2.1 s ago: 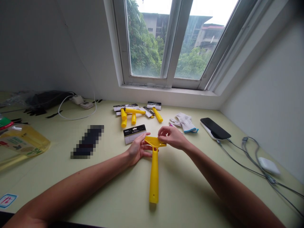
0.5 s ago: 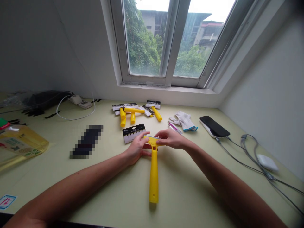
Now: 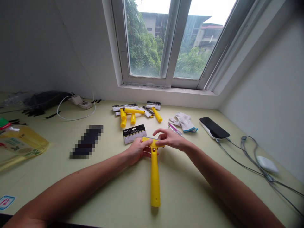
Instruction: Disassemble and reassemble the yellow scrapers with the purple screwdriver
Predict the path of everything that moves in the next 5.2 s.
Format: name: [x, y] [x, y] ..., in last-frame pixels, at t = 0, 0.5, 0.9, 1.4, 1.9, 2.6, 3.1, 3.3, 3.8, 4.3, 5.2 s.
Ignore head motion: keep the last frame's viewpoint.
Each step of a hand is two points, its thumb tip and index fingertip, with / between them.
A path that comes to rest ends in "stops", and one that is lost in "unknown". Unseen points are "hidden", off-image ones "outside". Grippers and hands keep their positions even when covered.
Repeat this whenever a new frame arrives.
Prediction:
yellow scraper: [154, 167] [151, 157] [151, 153] [151, 154] [151, 155] [150, 156] [150, 157] [150, 157] [150, 158] [150, 158] [149, 155]
left hand: [154, 140]/[157, 143] [155, 135]/[155, 136] [153, 133]/[153, 134] [154, 133]/[154, 134] [155, 134]/[154, 135] [155, 135]/[155, 136] [157, 136]/[156, 137] [157, 136]/[157, 138] [157, 136]/[157, 138] [157, 137]/[157, 138] [157, 136]/[155, 137]
right hand: [157, 144]/[154, 137] [156, 136]/[156, 131] [167, 136]/[166, 135] [168, 143]/[168, 144] [166, 133]/[165, 134] [160, 137]/[157, 138] [161, 135]/[159, 137] [160, 137]/[158, 139] [158, 138]/[158, 138] [159, 139]/[158, 133] [167, 135]/[163, 133]

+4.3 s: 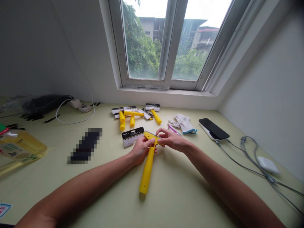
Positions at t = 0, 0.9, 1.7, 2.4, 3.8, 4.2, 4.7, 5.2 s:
yellow scraper: [149, 161] [148, 158] [148, 158] [145, 156] [149, 138] [145, 148] [144, 152] [144, 151]
left hand: [157, 139]/[156, 140] [156, 138]/[154, 139] [156, 138]/[153, 138] [154, 135]/[153, 134] [155, 143]/[159, 130] [152, 150]/[158, 153] [151, 155]/[157, 157] [152, 156]/[160, 157]
right hand: [158, 142]/[157, 136] [166, 137]/[162, 135] [163, 138]/[160, 139] [158, 140]/[157, 141] [162, 135]/[160, 134] [160, 141]/[158, 143] [161, 144]/[158, 145] [160, 146]/[158, 148]

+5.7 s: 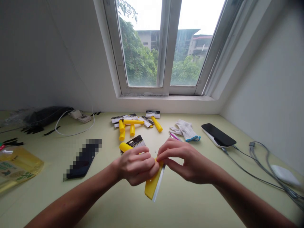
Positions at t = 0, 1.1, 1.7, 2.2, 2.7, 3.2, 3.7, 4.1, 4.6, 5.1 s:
yellow scraper: [143, 166] [146, 158] [147, 161] [147, 159] [141, 153] [143, 171] [147, 175] [149, 177] [149, 176] [149, 174]
purple-handled screwdriver: [175, 137] [175, 137] [175, 137] [175, 137] [186, 147] [186, 143] [239, 102] [199, 115] [195, 117] [193, 117]
left hand: [153, 170]/[160, 171] [156, 152]/[154, 147] [159, 150]/[155, 156] [160, 151]/[158, 153] [153, 155]/[156, 152] [157, 173]/[166, 173] [155, 179]/[159, 189] [158, 183]/[159, 187] [160, 184]/[159, 187] [160, 181]/[160, 185]
right hand: [166, 162]/[159, 166] [163, 155]/[158, 150] [162, 151]/[160, 151] [162, 151]/[162, 151] [176, 137]/[173, 136] [178, 137]/[178, 137] [278, 80]/[259, 73] [222, 100]/[209, 92] [213, 102]/[202, 94] [211, 101]/[200, 94]

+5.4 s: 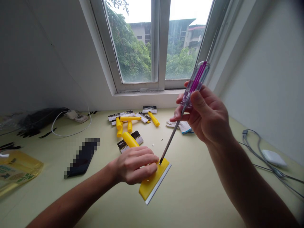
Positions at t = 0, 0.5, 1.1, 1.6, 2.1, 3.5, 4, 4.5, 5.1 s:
yellow scraper: [144, 163] [143, 157] [143, 153] [143, 154] [142, 154] [143, 155] [144, 155] [144, 156] [146, 161]
purple-handled screwdriver: [184, 108] [178, 108] [173, 108] [173, 108] [174, 108] [175, 108] [173, 108] [171, 111] [172, 120]
small metal screw: [160, 164] [157, 158] [156, 154] [157, 155] [157, 154] [157, 156] [157, 156] [158, 157] hidden
left hand: [155, 171]/[155, 173] [154, 163]/[154, 166] [153, 158]/[154, 161] [153, 159]/[154, 162] [153, 158]/[155, 161] [152, 159]/[150, 165] [152, 159]/[150, 165] [153, 160]/[151, 166] [156, 167]/[154, 172]
right hand: [194, 92]/[185, 86] [185, 93]/[181, 90] [177, 97]/[174, 95] [177, 97]/[175, 94] [178, 97]/[175, 94] [179, 96]/[177, 93] [176, 98]/[175, 94] [173, 101]/[173, 96] [170, 113]/[175, 88]

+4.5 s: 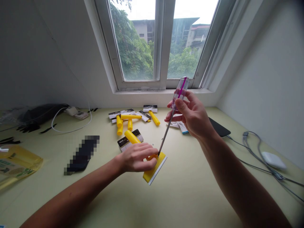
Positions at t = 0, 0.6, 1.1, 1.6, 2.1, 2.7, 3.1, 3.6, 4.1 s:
yellow scraper: [144, 155] [146, 159] [137, 143] [143, 133] [129, 140] [134, 156] [134, 160] [131, 153] [132, 155]
purple-handled screwdriver: [173, 110] [174, 119] [178, 112] [181, 108] [169, 125] [177, 134] [177, 136] stops
left hand: [153, 159]/[151, 165] [156, 166]/[154, 171] [154, 173]/[160, 170] [153, 137]/[148, 118] [131, 120]/[132, 114] [136, 133]/[140, 130] [137, 136]/[141, 133] [135, 134]/[137, 127] [137, 133]/[138, 128]
right hand: [177, 100]/[176, 94] [172, 112]/[178, 87] unknown

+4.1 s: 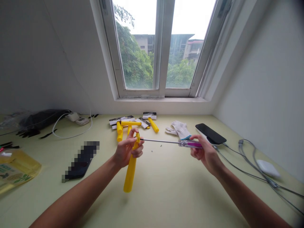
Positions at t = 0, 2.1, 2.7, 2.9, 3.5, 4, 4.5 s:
yellow scraper: [133, 161] [131, 153] [126, 157] [118, 156] [128, 157] [129, 159] [130, 158]
purple-handled screwdriver: [177, 143] hidden [167, 139] [163, 144] [170, 146] [173, 151] [175, 147]
left hand: [138, 139]/[139, 134] [135, 132]/[136, 130] [129, 136]/[129, 133] [125, 135]/[125, 132] [129, 137]/[131, 135] [133, 140]/[135, 140] [137, 139]/[138, 136]

